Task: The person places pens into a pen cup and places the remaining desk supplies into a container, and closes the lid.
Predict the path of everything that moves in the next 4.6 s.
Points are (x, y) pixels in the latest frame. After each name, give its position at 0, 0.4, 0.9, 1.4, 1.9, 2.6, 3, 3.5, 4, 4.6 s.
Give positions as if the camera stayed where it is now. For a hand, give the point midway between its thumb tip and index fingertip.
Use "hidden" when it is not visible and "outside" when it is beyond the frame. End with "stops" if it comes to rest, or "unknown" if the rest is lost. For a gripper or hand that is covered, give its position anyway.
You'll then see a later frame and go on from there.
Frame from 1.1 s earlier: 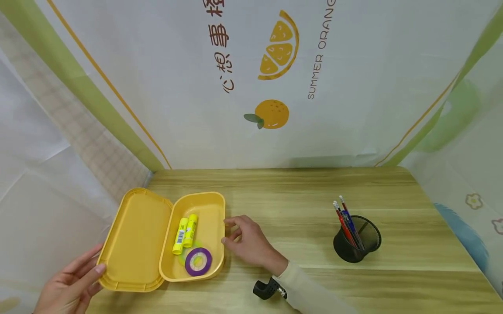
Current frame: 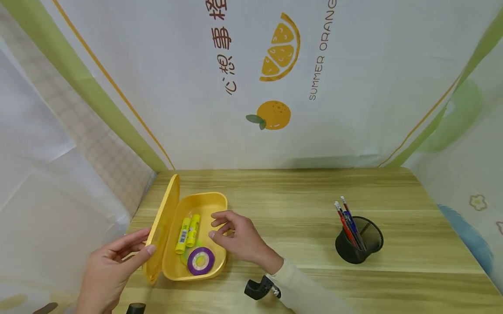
yellow plastic container lid: (163, 228) (178, 221) (188, 217) (187, 221) (191, 228) (192, 230) (194, 231) (196, 233) (196, 235) hidden
left hand: (148, 237) (172, 235) (192, 239) (196, 241) (167, 234) (159, 239) (162, 240) stops
right hand: (206, 226) (197, 226) (186, 231) (192, 234) (205, 229) (214, 229) (217, 233) stops

